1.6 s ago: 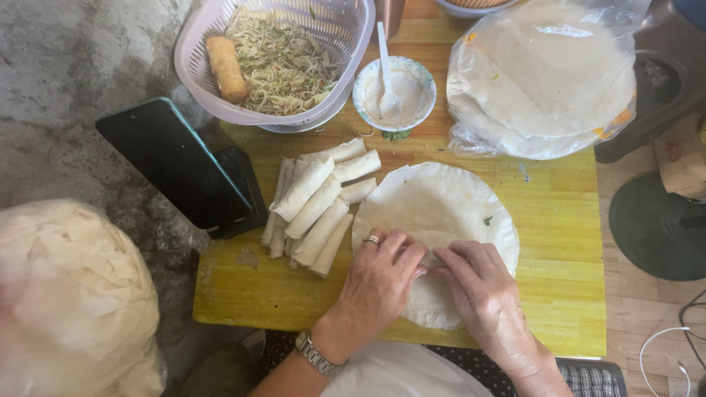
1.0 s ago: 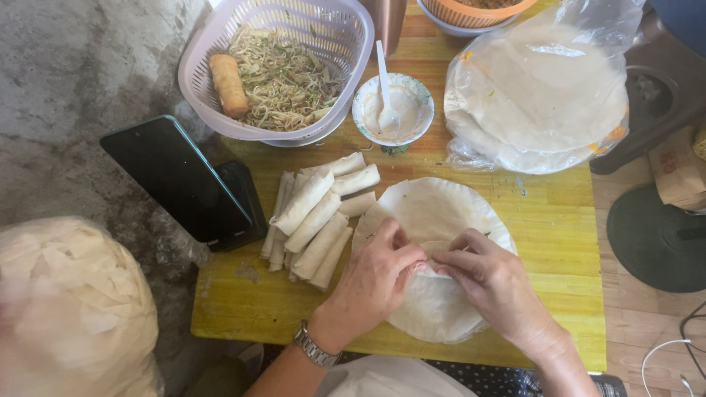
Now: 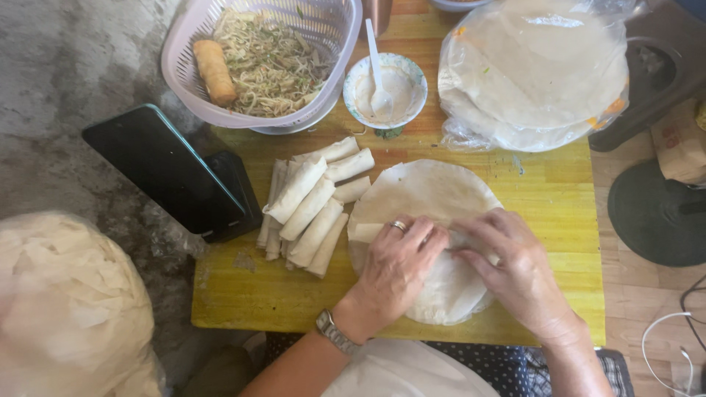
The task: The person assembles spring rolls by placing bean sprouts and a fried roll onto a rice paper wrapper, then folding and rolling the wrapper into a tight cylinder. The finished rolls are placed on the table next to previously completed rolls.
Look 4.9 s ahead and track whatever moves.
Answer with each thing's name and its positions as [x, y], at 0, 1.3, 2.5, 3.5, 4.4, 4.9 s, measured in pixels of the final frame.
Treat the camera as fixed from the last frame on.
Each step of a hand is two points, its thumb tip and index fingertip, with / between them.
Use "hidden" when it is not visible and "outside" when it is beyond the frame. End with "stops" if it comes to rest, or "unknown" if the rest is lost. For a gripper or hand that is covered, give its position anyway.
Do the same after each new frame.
left hand: [431, 250]/[445, 231] [423, 258]/[449, 226] [408, 254]/[428, 219] [404, 244]/[407, 217] [410, 253]/[428, 235] [420, 222]/[424, 196]
right hand: [466, 257]/[460, 226] [490, 257]/[507, 233] [444, 260]/[440, 241] [442, 270]/[434, 241] [445, 254]/[440, 229] [449, 229]/[450, 215]

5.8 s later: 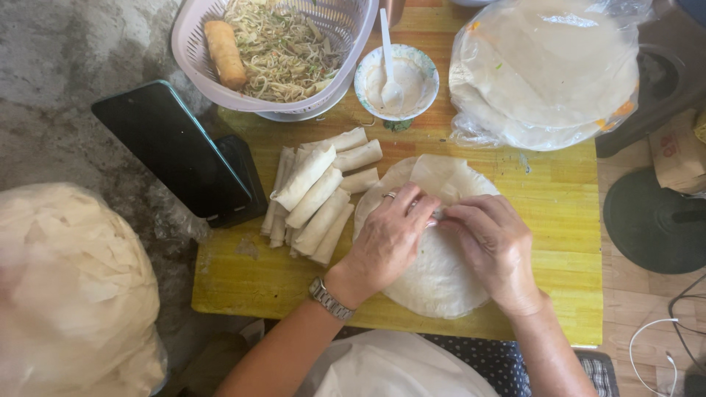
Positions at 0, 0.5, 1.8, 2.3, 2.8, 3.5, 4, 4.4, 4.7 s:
spring roll wrapper with filling: [439, 205] [438, 236] [435, 221] stops
left hand: [420, 228]/[437, 202] [421, 244]/[432, 233] [424, 228]/[425, 217] [414, 219]/[418, 212] [403, 134]/[408, 109] [411, 211]/[434, 196] [426, 208]/[448, 205] [439, 203]/[453, 201] [425, 206]/[430, 207]
right hand: [454, 228]/[451, 210] [452, 248]/[448, 236] [442, 229]/[434, 217] [443, 249]/[435, 207] [439, 246]/[428, 211] [439, 241]/[430, 214] stops

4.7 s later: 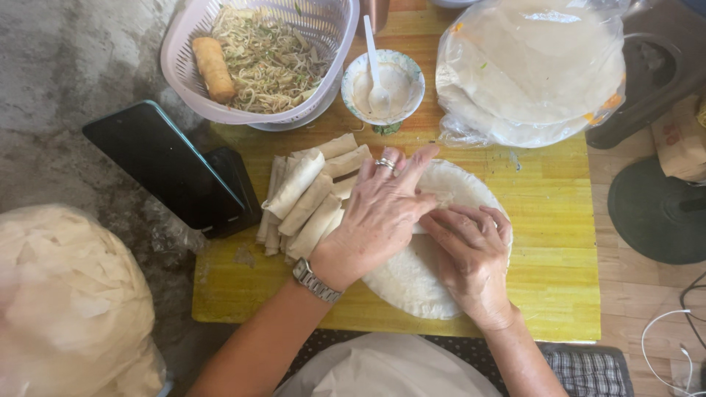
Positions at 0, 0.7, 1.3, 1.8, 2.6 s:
spring roll wrapper with filling: [426, 222] [421, 220] [419, 220] [421, 217] [427, 199]
left hand: [418, 207]/[424, 208] [392, 219]/[401, 211] [396, 210]/[391, 214] [387, 226]/[392, 211] [402, 214]/[414, 200]
right hand: [432, 241]/[425, 217] [430, 241]/[422, 215] [435, 240]/[424, 215] [433, 239]/[423, 211] [443, 213]/[439, 182]

